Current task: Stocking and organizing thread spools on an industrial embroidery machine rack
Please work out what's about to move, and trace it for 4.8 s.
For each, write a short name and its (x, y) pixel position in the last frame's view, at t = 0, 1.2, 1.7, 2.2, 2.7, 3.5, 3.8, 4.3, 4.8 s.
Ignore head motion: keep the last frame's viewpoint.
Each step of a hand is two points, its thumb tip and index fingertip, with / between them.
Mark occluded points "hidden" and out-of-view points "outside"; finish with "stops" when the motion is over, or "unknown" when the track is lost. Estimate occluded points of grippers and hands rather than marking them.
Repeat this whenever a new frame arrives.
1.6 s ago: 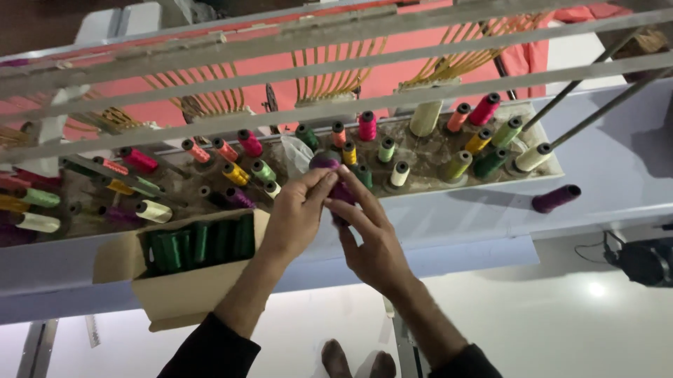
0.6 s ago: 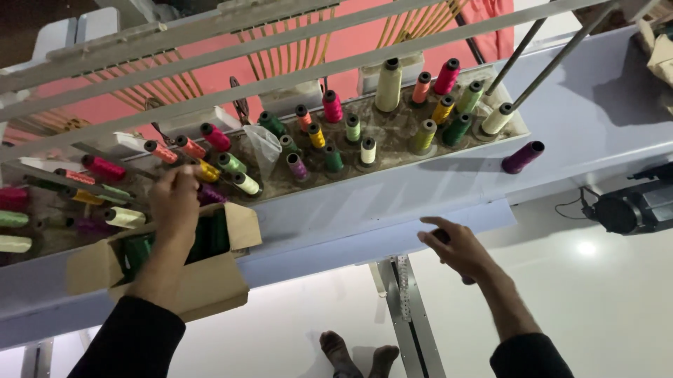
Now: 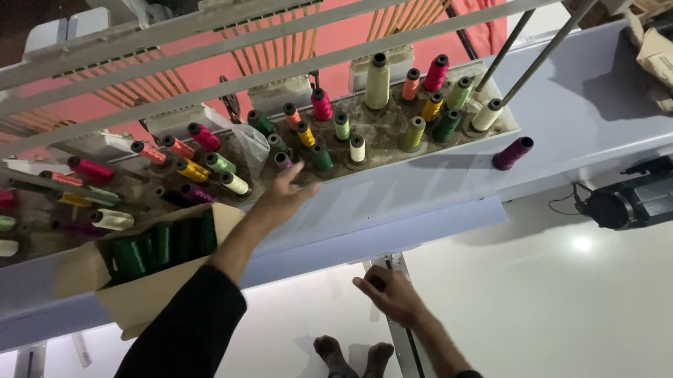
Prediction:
purple thread spool: (379, 285) (368, 277) (364, 274) (354, 268) (372, 204) (363, 194) stops
open cardboard box of green spools: (156, 265) (156, 265) (156, 265) (156, 265) (156, 265) (156, 265) (157, 272) (160, 275) (82, 301)
left hand: (318, 185)/(302, 163) (355, 236)/(335, 265) (350, 236)/(352, 264) (337, 265)/(327, 267) (343, 317)/(352, 285) (205, 260)/(199, 249) (222, 257)/(202, 239) (220, 253)/(203, 247) (111, 290)/(105, 275)
right hand: (354, 280)/(364, 291) (344, 249)/(362, 250) (347, 242)/(361, 240) (317, 269)/(348, 249) (366, 201)/(376, 185) (290, 230)/(293, 216) (220, 258)/(216, 249) (236, 246)/(242, 228) (158, 277)/(164, 258)

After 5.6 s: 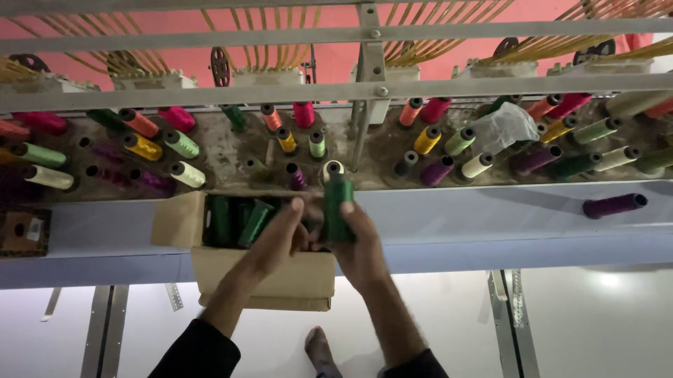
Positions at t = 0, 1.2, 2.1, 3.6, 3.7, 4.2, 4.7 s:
dark green thread spool: (338, 208) (356, 214) (367, 216) (439, 168) stops
purple thread spool: (437, 170) (437, 170) (440, 167) (474, 252) (481, 251) (569, 217) (542, 123)
left hand: (303, 189)/(316, 244) (383, 213)/(351, 208) (377, 223)/(363, 219) (376, 152)/(386, 161) (375, 151)/(387, 162) (388, 139)/(392, 147) (427, 155)/(424, 154)
right hand: (342, 201)/(323, 204) (347, 242)/(360, 226) (419, 186)/(421, 161) (472, 265)/(457, 234) (482, 252)/(479, 236) (601, 211)/(591, 220) (522, 134)/(563, 104)

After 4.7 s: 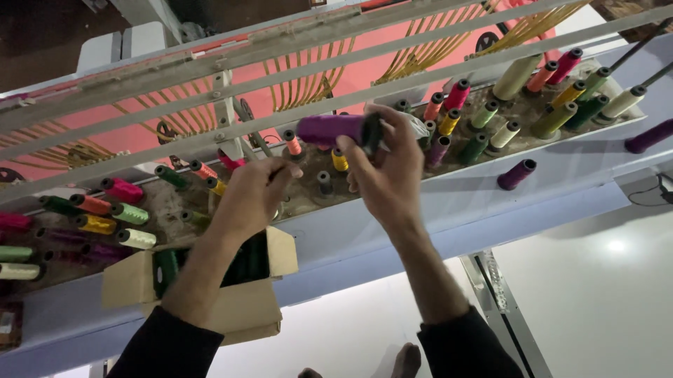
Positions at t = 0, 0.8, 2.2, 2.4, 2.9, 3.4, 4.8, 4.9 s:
purple thread spool: (336, 130) (323, 160) (464, 300) (462, 310) (464, 328) (482, 347) hidden hidden
left hand: (295, 174)/(300, 173) (320, 157)/(331, 153) (259, 174)/(270, 172) (264, 181)/(273, 180) (258, 184)/(268, 190) (275, 216)/(280, 222) (324, 128)/(329, 128) (326, 128)/(329, 127)
right hand: (343, 140)/(370, 110) (328, 202)/(310, 179) (421, 265)/(421, 269) (420, 278)/(423, 286) (431, 286)/(436, 305) (444, 296)/(454, 323) (443, 313)/(455, 339) (445, 314)/(460, 341)

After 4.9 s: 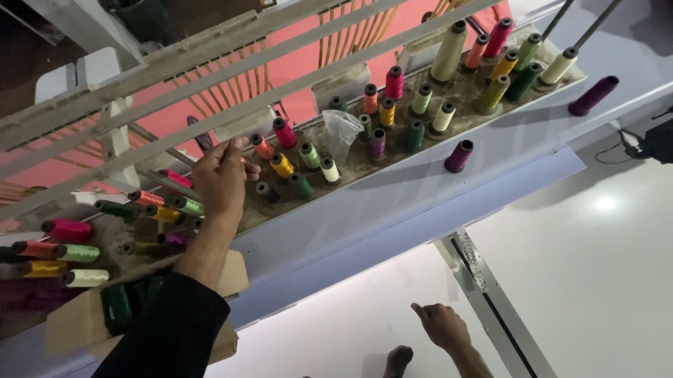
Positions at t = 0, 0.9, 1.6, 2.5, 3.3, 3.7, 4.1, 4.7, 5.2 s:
open cardboard box of green spools: (156, 318) (156, 318) (156, 318) (156, 318) (159, 319) (184, 316) (131, 346) (62, 373) (62, 373)
dark green thread spool: hidden hidden hidden hidden hidden (197, 290) (124, 331) (39, 347) (80, 332)
left hand: (238, 141)/(246, 139) (276, 174)/(255, 155) (327, 230)/(319, 257) (333, 270)/(333, 270) (231, 318)/(217, 300) (162, 336)/(139, 318) (114, 366)/(92, 346) (66, 361)/(74, 319) (83, 346)/(99, 342)
right hand: (413, 305)/(430, 330) (393, 278)/(411, 303) (354, 245)/(365, 281) (325, 265)/(360, 273) (332, 210)/(345, 187) (211, 273)/(229, 255) (146, 308)/(158, 305) (99, 308)/(107, 307) (111, 322)/(113, 324)

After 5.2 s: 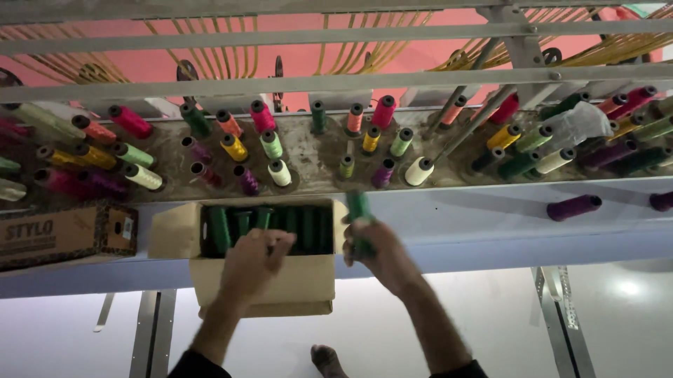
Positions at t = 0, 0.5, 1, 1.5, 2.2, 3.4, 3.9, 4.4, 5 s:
dark green thread spool: (360, 224) (275, 188) (338, 196) (378, 173) stops
purple thread spool: (384, 172) (384, 172) (401, 160) (420, 223) (411, 251) (364, 162) (435, 225) (461, 257) (444, 267)
left hand: (298, 237)/(293, 238) (276, 188)/(275, 177) (346, 202)/(343, 189) (369, 191)/(376, 198) (336, 187)/(346, 195) (359, 159)/(367, 153) (329, 160)/(332, 160) (257, 152)/(268, 149) (263, 193)/(274, 211)
right hand: (356, 224)/(344, 227) (347, 248)/(351, 259) (394, 184)/(396, 161) (427, 219)/(425, 213) (417, 264)/(419, 246) (393, 170)/(386, 138) (450, 199)/(435, 197) (436, 233)/(417, 207) (411, 240)/(407, 249)

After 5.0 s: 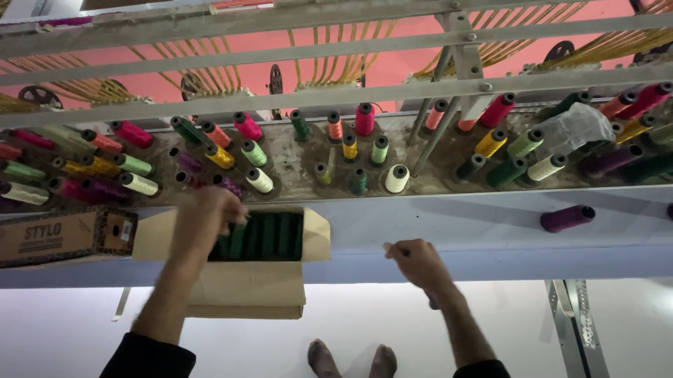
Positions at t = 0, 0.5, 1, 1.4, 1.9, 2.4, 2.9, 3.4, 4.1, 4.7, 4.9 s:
open cardboard box of green spools: (240, 260) (240, 260) (240, 260) (240, 260) (240, 260) (240, 260) (240, 260) (240, 260) (240, 260) (254, 257) (251, 261)
purple thread spool: (421, 277) (361, 298) hidden hidden hidden (401, 336) (385, 309) (405, 262) (379, 224) stops
left hand: (233, 200)/(243, 217) (358, 197)/(347, 177) (350, 163)/(358, 168) (343, 147)/(351, 150) (375, 243)/(338, 220) (357, 270)/(369, 283) (370, 275)/(371, 265) (371, 298)/(356, 279) (339, 293)/(330, 268) (203, 263)/(182, 241) (204, 261)/(196, 236)
right hand: (389, 248)/(386, 257) (339, 289)/(358, 315) (355, 313)/(378, 337) (367, 302)/(388, 328) (358, 316)/(382, 338) (367, 313)/(379, 325) (385, 307)/(386, 311) (408, 253)/(408, 241) (380, 222)/(390, 210) (254, 222)/(267, 210) (266, 226)/(273, 230)

